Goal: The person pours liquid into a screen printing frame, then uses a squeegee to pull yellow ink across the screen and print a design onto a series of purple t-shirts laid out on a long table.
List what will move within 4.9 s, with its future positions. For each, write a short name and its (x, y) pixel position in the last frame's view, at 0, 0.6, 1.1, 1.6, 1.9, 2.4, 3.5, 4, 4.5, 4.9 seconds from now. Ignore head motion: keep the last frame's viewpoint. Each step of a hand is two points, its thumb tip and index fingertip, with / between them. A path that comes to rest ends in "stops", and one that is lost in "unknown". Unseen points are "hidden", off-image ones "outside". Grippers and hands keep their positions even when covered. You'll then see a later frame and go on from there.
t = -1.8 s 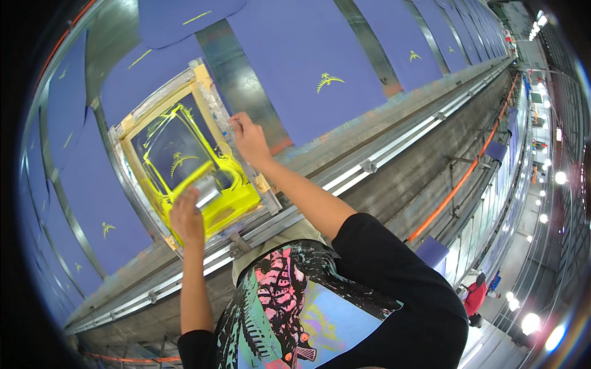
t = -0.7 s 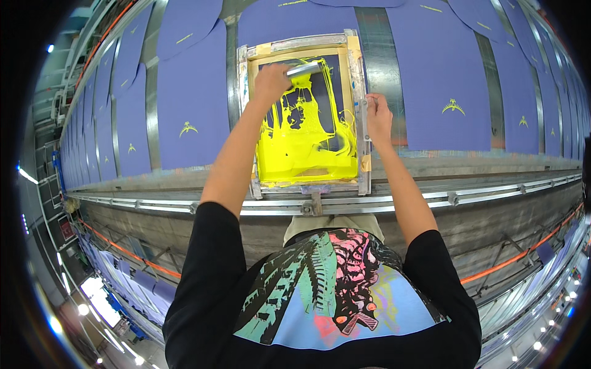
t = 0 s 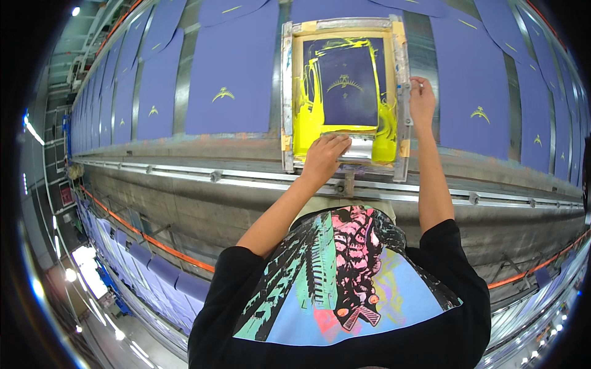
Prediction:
wooden screen printing frame: (344, 97) (225, 95) (239, 86) (250, 74) (255, 70) stops
metal-handled squeegee: (349, 145) (227, 142) (223, 141) (213, 147) (207, 148) (206, 148) (200, 143) (199, 141) (200, 144) (203, 146)
left hand: (336, 151)/(347, 141) (213, 155)/(219, 141) (209, 146)/(216, 136) (208, 144)/(210, 137) (207, 145)/(208, 139) (207, 145)/(208, 137) (201, 141)/(205, 134) (201, 143)/(205, 135) (202, 143)/(205, 135) (207, 145)/(205, 136)
right hand: (411, 83)/(409, 82) (265, 86)/(266, 83) (266, 87)/(267, 83) (261, 90)/(263, 83) (257, 93)/(261, 84) stops

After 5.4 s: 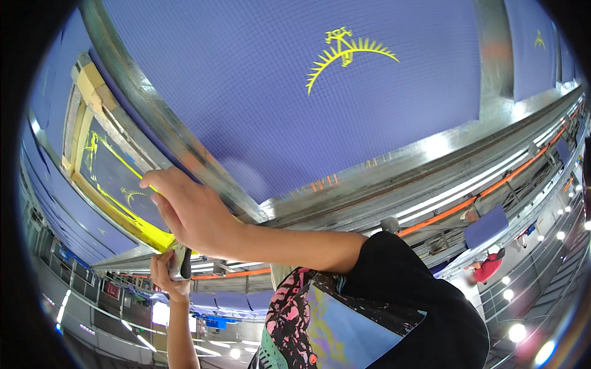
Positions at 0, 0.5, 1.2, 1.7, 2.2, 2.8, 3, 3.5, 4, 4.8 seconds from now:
wooden screen printing frame: (120, 180) (139, 210) (147, 187) (146, 189) (154, 182) (150, 184) (148, 183) (149, 186) (148, 187) (142, 184)
metal-handled squeegee: (181, 261) (181, 235) (161, 238) (169, 234) (184, 211) (125, 173) (174, 220) (124, 170) (100, 149) (177, 239)
left hand: (183, 259)/(171, 252) (185, 254)/(173, 244) (169, 251)/(160, 242) (175, 248)/(166, 237) (181, 223)/(179, 204) (127, 188)/(124, 174) (169, 224)/(169, 218) (125, 186)/(123, 170) (101, 169)/(100, 152) (182, 244)/(171, 240)
right hand: (158, 200)/(150, 184) (171, 165)/(162, 155) (175, 134)/(175, 120) (169, 140)/(170, 127) (178, 123)/(177, 111) (182, 130)/(182, 121) (181, 130)/(182, 121) (182, 134)/(183, 124) (179, 133)/(181, 124) (145, 140)/(146, 129)

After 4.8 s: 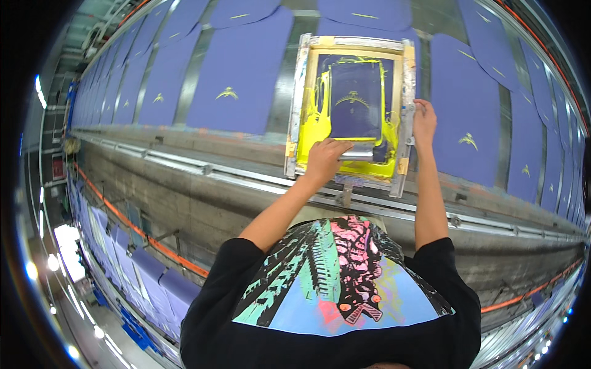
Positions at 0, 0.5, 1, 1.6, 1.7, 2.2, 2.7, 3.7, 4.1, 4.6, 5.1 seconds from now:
wooden screen printing frame: (352, 111) (238, 101) (237, 101) (237, 98) (236, 99) (237, 99) (238, 100) (166, 101) stops
metal-handled squeegee: (352, 149) (233, 131) (235, 83) (234, 110) (241, 75) (229, 119) (245, 67) (157, 115) (162, 123) (168, 98) (173, 75)
left hand: (336, 158)/(348, 145) (223, 140)/(230, 131) (225, 90)/(231, 84) (222, 110)/(232, 104) (228, 86)/(235, 79) (222, 121)/(230, 116) (234, 72)/(242, 66) (154, 125)/(156, 118) (156, 126)/(162, 122) (163, 102)/(167, 98) (165, 79)/(171, 76)
right hand: (414, 105)/(412, 104) (291, 91)/(291, 91) (287, 91)/(288, 90) (287, 92)/(288, 92) (286, 92)/(288, 91) (288, 94)/(289, 93) (287, 92)/(288, 91) (191, 89)/(193, 88) stops

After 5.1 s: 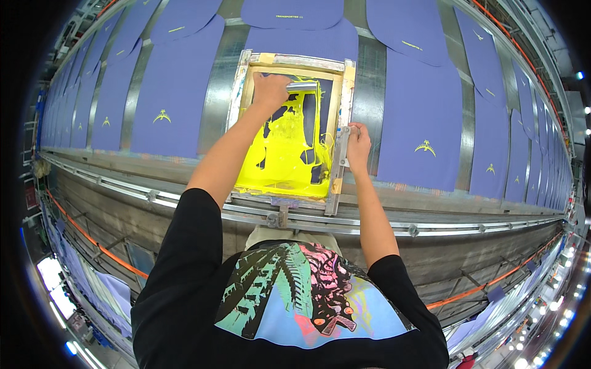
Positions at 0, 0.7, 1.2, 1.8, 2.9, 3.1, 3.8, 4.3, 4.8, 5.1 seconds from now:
wooden screen printing frame: (289, 131) (290, 130) (288, 126) (173, 123) (174, 124) (172, 124) (174, 123) (178, 122) (138, 120) (115, 126)
metal-handled squeegee: (297, 88) (296, 87) (292, 169) (174, 150) (169, 135) (176, 85) (175, 93) (171, 144) (133, 154) (114, 146)
left hand: (281, 92)/(290, 88) (280, 93)/(289, 91) (277, 173)/(289, 167) (168, 161)/(169, 152) (161, 138)/(167, 130) (165, 94)/(173, 87) (165, 101)/(172, 93) (165, 146)/(171, 140) (129, 161)/(130, 151) (111, 154)/(113, 148)
right hand: (355, 126)/(352, 125) (354, 126)/(352, 125) (355, 121)/(352, 120) (220, 110)/(221, 109) (215, 112)/(217, 112) (213, 112)/(215, 111) (215, 112)/(217, 112) (222, 110)/(223, 109) (164, 105)/(166, 104) (135, 113)/(137, 112)

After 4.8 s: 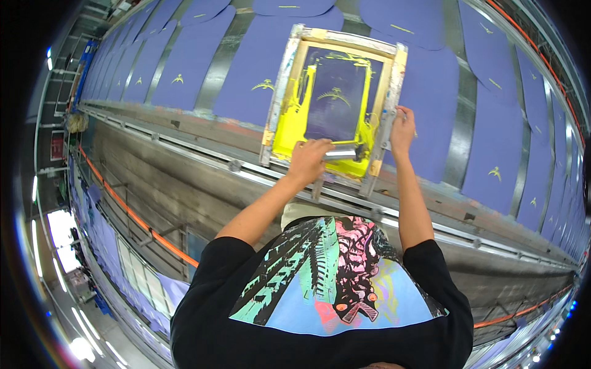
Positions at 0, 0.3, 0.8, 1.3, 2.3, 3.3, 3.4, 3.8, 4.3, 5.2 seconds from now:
wooden screen printing frame: (333, 106) (274, 99) (271, 99) (274, 98) (273, 98) (228, 89) (212, 88) (183, 89) stops
metal-handled squeegee: (338, 151) (267, 125) (272, 77) (264, 120) (283, 62) (227, 119) (208, 125) (167, 103) (179, 107) (193, 66)
left hand: (321, 159)/(332, 147) (258, 136)/(262, 127) (262, 82)/(267, 78) (255, 118)/(265, 114) (269, 67)/(278, 62) (220, 133)/(227, 119) (200, 130)/(207, 118) (163, 114)/(165, 109) (172, 109)/(179, 106) (184, 73)/(189, 67)
right hand: (401, 111)/(398, 109) (336, 97)/(335, 96) (329, 98)/(329, 97) (330, 99)/(331, 99) (329, 97)/(330, 97) (275, 74)/(276, 75) (253, 75)/(254, 75) (214, 79)/(216, 80) stops

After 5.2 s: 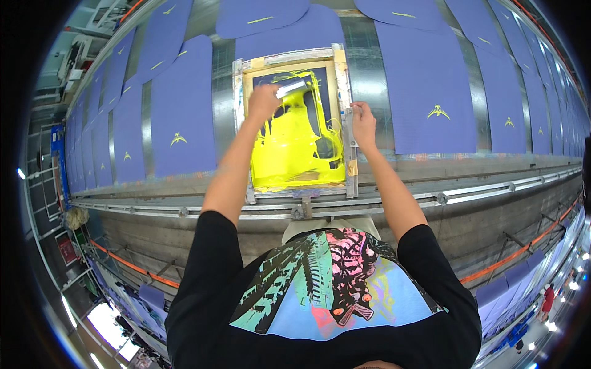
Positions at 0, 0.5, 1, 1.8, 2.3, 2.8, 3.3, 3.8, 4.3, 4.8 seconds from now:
wooden screen printing frame: (295, 123) (296, 124) (296, 123) (232, 130) (183, 143) stops
metal-handled squeegee: (290, 89) (302, 152) (291, 83) (247, 174) (175, 170) (193, 169) (179, 112) (185, 146) (188, 146) (179, 99)
left hand: (277, 103)/(281, 93) (291, 153)/(301, 147) (278, 92)/(288, 84) (243, 186)/(242, 170) (177, 182)/(174, 175) (186, 175)/(190, 167) (172, 122)/(176, 115) (177, 149)/(182, 140) (181, 152)/(186, 146) (172, 108)/(177, 100)
right hand: (355, 107)/(353, 106) (357, 107)/(355, 106) (355, 107)/(353, 106) (285, 102)/(284, 101) (219, 123)/(222, 121) stops

